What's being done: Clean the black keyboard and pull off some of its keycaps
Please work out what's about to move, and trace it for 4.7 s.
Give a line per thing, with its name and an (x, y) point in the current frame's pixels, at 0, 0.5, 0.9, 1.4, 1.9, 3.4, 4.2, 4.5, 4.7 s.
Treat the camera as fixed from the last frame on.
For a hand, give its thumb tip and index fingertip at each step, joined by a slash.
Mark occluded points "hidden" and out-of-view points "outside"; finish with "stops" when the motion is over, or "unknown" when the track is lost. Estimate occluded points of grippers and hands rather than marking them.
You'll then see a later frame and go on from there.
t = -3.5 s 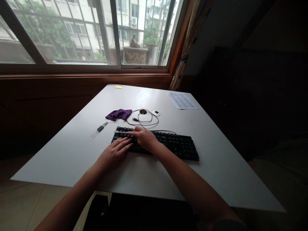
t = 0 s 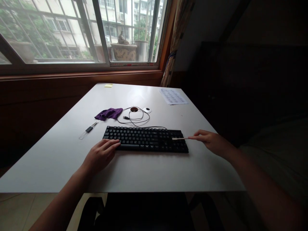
small pale cleaning brush: (183, 139) (185, 134) (126, 139) (120, 139) (165, 141) (185, 141) (182, 140) (149, 143) (134, 142)
left hand: (115, 150)/(122, 144) (114, 150)/(122, 144) (108, 155)/(115, 148) (108, 155)/(115, 148) (108, 155)/(114, 150) (107, 156)/(112, 151) (108, 156)/(112, 151) (99, 149)/(99, 139) (100, 148)/(95, 137)
right hand: (199, 140)/(188, 138) (200, 139)/(192, 136) (143, 142)/(130, 138) (137, 141)/(124, 138) (183, 143)/(169, 141) (198, 143)/(191, 142) (198, 145)/(190, 142) (166, 144)/(155, 142) (151, 141)/(140, 141)

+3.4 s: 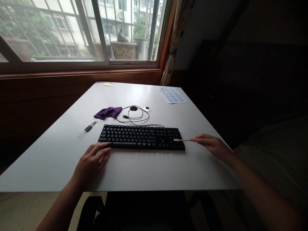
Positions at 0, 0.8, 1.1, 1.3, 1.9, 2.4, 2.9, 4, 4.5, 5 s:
small pale cleaning brush: (185, 140) (182, 139) (149, 142) (133, 141) (118, 140) (161, 142) (190, 143) (194, 138) (136, 139) (115, 140)
left hand: (106, 155)/(111, 150) (107, 155)/(111, 150) (98, 148)/(98, 138) (99, 147)/(93, 136) (103, 145)/(100, 135) (102, 145)/(100, 136) (103, 145)/(100, 136) (101, 145)/(99, 137) stops
right hand: (198, 142)/(191, 140) (197, 144)/(190, 141) (165, 143)/(155, 141) (150, 140)/(139, 140) (134, 140)/(124, 140) (180, 142)/(166, 142) (204, 145)/(198, 143) (208, 144)/(201, 140) (153, 139)/(142, 139) (132, 140)/(120, 139)

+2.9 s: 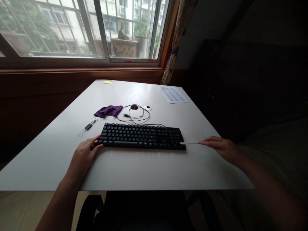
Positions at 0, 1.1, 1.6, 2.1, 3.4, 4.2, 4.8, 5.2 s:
small pale cleaning brush: (192, 143) (195, 138) (138, 139) (116, 139) (149, 140) (194, 140) (122, 135) (122, 136)
right hand: (206, 145)/(200, 144) (210, 144)/(202, 140) (154, 139)/(143, 138) (133, 139)/(122, 138) (166, 140)/(156, 139) (210, 144)/(202, 140) (140, 136)/(127, 135) (139, 136)/(127, 136)

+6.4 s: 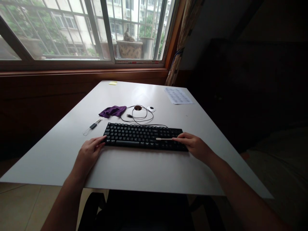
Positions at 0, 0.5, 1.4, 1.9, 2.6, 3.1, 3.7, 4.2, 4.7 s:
small pale cleaning brush: (167, 139) (192, 142) (145, 146) (115, 146) (188, 152) (142, 147) (182, 149) (136, 146) (152, 146)
left hand: (104, 144)/(106, 136) (105, 144)/(107, 137) (104, 144)/(104, 134) (113, 126)/(115, 121) (113, 129)/(114, 121) stops
right hand: (184, 141)/(173, 139) (207, 146)/(199, 143) (161, 147)/(151, 142) (129, 150)/(120, 145) (213, 161)/(194, 151) (160, 152)/(149, 146) (206, 156)/(189, 149) (152, 149)/(143, 145) (171, 151)/(159, 145)

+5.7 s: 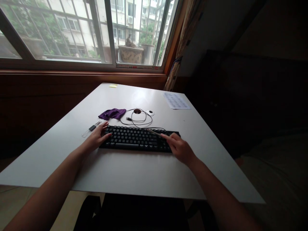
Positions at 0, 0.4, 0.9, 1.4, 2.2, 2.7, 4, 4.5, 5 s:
small pale cleaning brush: (156, 133) (121, 130) (119, 131) (141, 133) (185, 137) (178, 135) (136, 136) (163, 138) (189, 141)
left hand: (111, 134)/(108, 122) (110, 148)/(109, 134) (112, 152)/(119, 142) stops
right hand: (170, 141)/(162, 134) (134, 132)/(126, 129) (134, 132)/(123, 129) (156, 135)/(145, 133) (200, 139)/(191, 137) (192, 139)/(183, 135) (150, 137)/(139, 136) (180, 140)/(167, 138) (208, 144)/(195, 141)

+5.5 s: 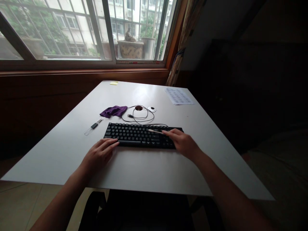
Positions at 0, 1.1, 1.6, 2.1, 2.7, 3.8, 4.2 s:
small pale cleaning brush: (157, 132) (136, 136) (161, 138) (180, 135) (187, 140) (119, 139) (120, 139)
left hand: (112, 150)/(120, 143) (112, 150)/(119, 144) (112, 150)/(119, 144) (112, 149)/(118, 146) (111, 150)/(118, 147) (110, 145)/(104, 131) (111, 145)/(107, 133)
right hand: (174, 138)/(162, 132) (153, 138)/(140, 136) (180, 140)/(165, 138) (192, 140)/(184, 137) (199, 142)/(192, 141) (132, 142)/(124, 138) (133, 142)/(125, 140)

